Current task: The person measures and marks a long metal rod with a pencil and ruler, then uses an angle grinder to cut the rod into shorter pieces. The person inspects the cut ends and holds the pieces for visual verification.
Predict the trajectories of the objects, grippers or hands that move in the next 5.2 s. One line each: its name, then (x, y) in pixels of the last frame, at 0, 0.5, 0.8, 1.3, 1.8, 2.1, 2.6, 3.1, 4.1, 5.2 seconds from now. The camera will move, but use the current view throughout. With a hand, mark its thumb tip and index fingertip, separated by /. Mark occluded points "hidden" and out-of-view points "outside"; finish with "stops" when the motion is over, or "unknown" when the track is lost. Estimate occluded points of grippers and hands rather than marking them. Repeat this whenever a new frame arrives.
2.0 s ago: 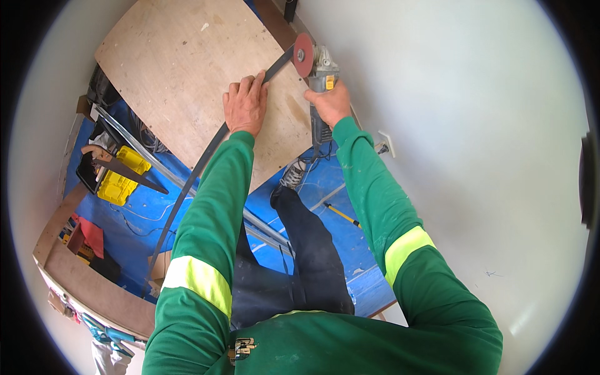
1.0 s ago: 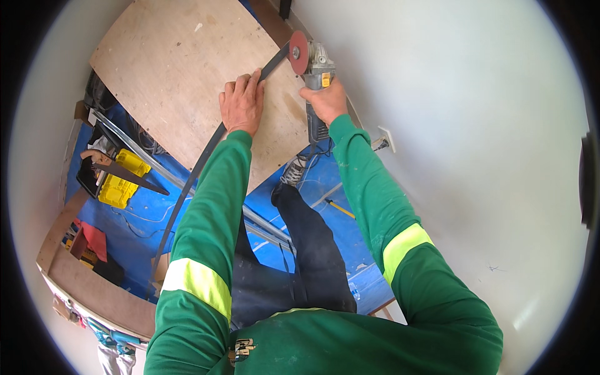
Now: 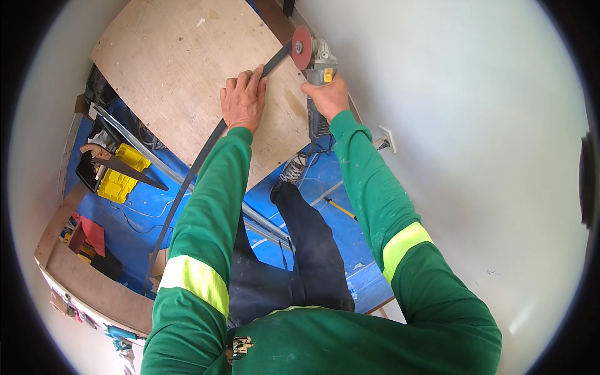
long black metal rod: (209, 144) (210, 144) (210, 145) (209, 144) (209, 143) (209, 144) (209, 144) (209, 144) hidden (261, 62)

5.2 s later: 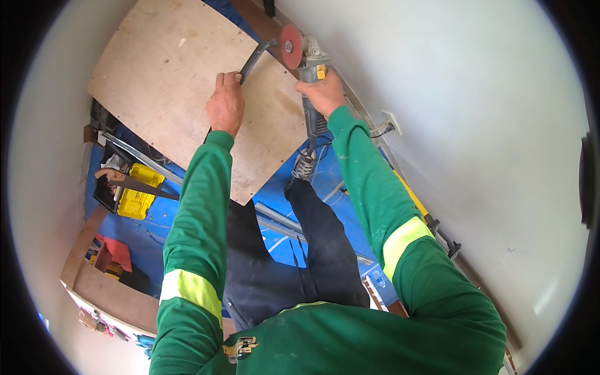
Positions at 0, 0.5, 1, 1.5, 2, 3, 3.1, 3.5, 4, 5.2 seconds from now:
angle grinder with red disc: (310, 72) (362, 132) (382, 172) (378, 197) (375, 201) (394, 189) (397, 188) (427, 213) (439, 209) (447, 223)
long black metal rod: (248, 67) (256, 65) (220, 140) (216, 136) (214, 132) (271, 92) (283, 109) (333, 200) (336, 206) (321, 178)
left hand: (240, 77)/(237, 73) (263, 73)/(251, 46) (273, 79)/(290, 50) (277, 59)/(282, 52) (280, 6)/(274, 15) (276, 107)/(269, 107) (285, 133)/(277, 127) (333, 226)/(308, 218) (335, 228)/(311, 220) (310, 213)/(296, 184)
right hand: (298, 84)/(312, 73) (345, 138)/(356, 127) (366, 180)/(376, 166) (365, 203)/(374, 191) (361, 209)/(371, 196) (376, 198)/(386, 181) (380, 198)/(390, 181) (408, 238)/(418, 200) (425, 233)/(444, 192) (427, 249)/(437, 209)

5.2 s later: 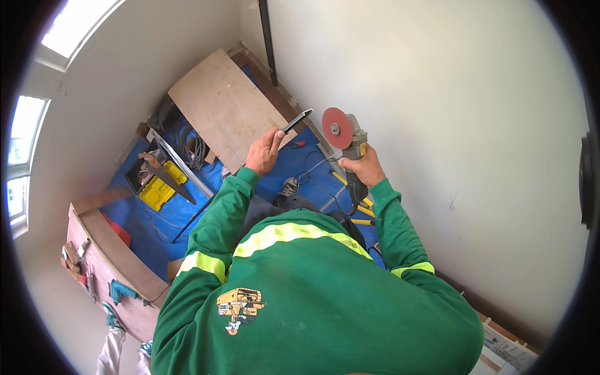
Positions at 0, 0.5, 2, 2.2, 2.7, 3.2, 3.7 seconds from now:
angle grinder with red disc: (352, 150) (342, 151) (337, 146) stops
right hand: (342, 161)/(346, 147) (331, 161)/(337, 150) (326, 156)/(332, 146) stops

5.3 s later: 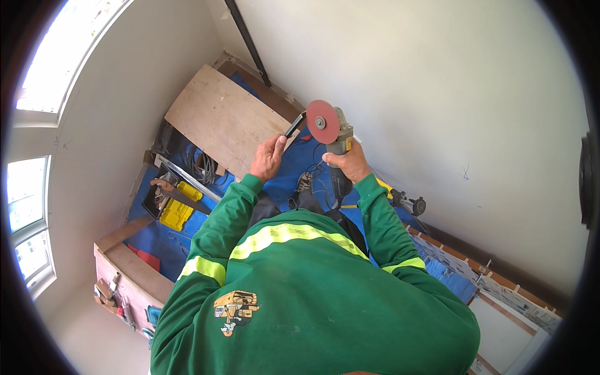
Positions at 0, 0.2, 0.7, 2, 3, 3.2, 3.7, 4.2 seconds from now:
left hand: (284, 136)/(284, 143) (283, 133)/(284, 136) stops
right hand: (324, 156)/(329, 140) (325, 155)/(329, 140) (321, 154)/(327, 144) (319, 154)/(325, 145) (318, 152)/(324, 142) (317, 152)/(323, 143) (316, 150)/(322, 142) (317, 145)/(324, 136)

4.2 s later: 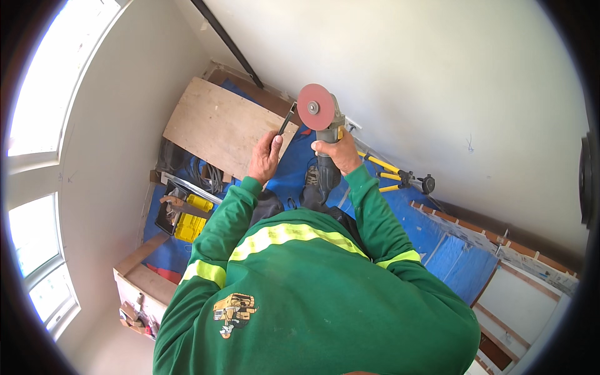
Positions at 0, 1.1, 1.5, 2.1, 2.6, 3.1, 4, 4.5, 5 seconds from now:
angle grinder with red disc: (325, 133) (323, 135) (324, 137) (322, 139) (348, 137) (372, 142) (379, 143) (382, 147) (383, 152)
long black metal rod: (284, 125) (284, 125) (283, 126) (283, 126) (272, 118) (235, 187) (251, 146) (259, 153) (266, 161)
left hand: (279, 136)/(281, 136) (280, 134)/(282, 132) (280, 135)/(282, 135) (280, 134)/(283, 135) (265, 126)/(271, 130) (258, 90)/(255, 81) (252, 63)/(263, 69) (280, 71)/(283, 81) (291, 110)/(295, 102)
right hand: (313, 145)/(318, 134) (313, 147)/(317, 137) (312, 149)/(318, 139) (312, 151)/(317, 142) (334, 147)/(339, 138) (359, 150)/(364, 141) (367, 151)/(371, 142) (369, 153)/(373, 145) (370, 157)/(374, 149)

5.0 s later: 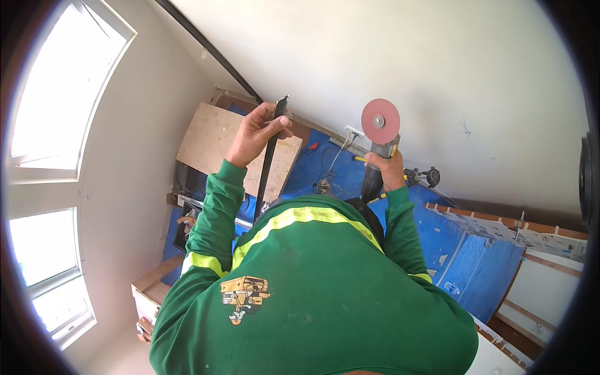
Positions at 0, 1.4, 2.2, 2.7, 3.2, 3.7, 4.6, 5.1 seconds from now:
angle grinder with red disc: (380, 149) (338, 123) (343, 123) (347, 118) (342, 123) stops
long black metal rod: (266, 166) (289, 127) stops
left hand: (284, 117)/(288, 111) (295, 133)/(288, 111) (298, 137)/(292, 115) (298, 137)/(291, 116) (296, 133)/(290, 118) stops
right hand: (367, 155)/(371, 147) (325, 136)/(329, 122) (328, 138)/(333, 122) (333, 133)/(338, 119) (328, 137)/(332, 121) stops

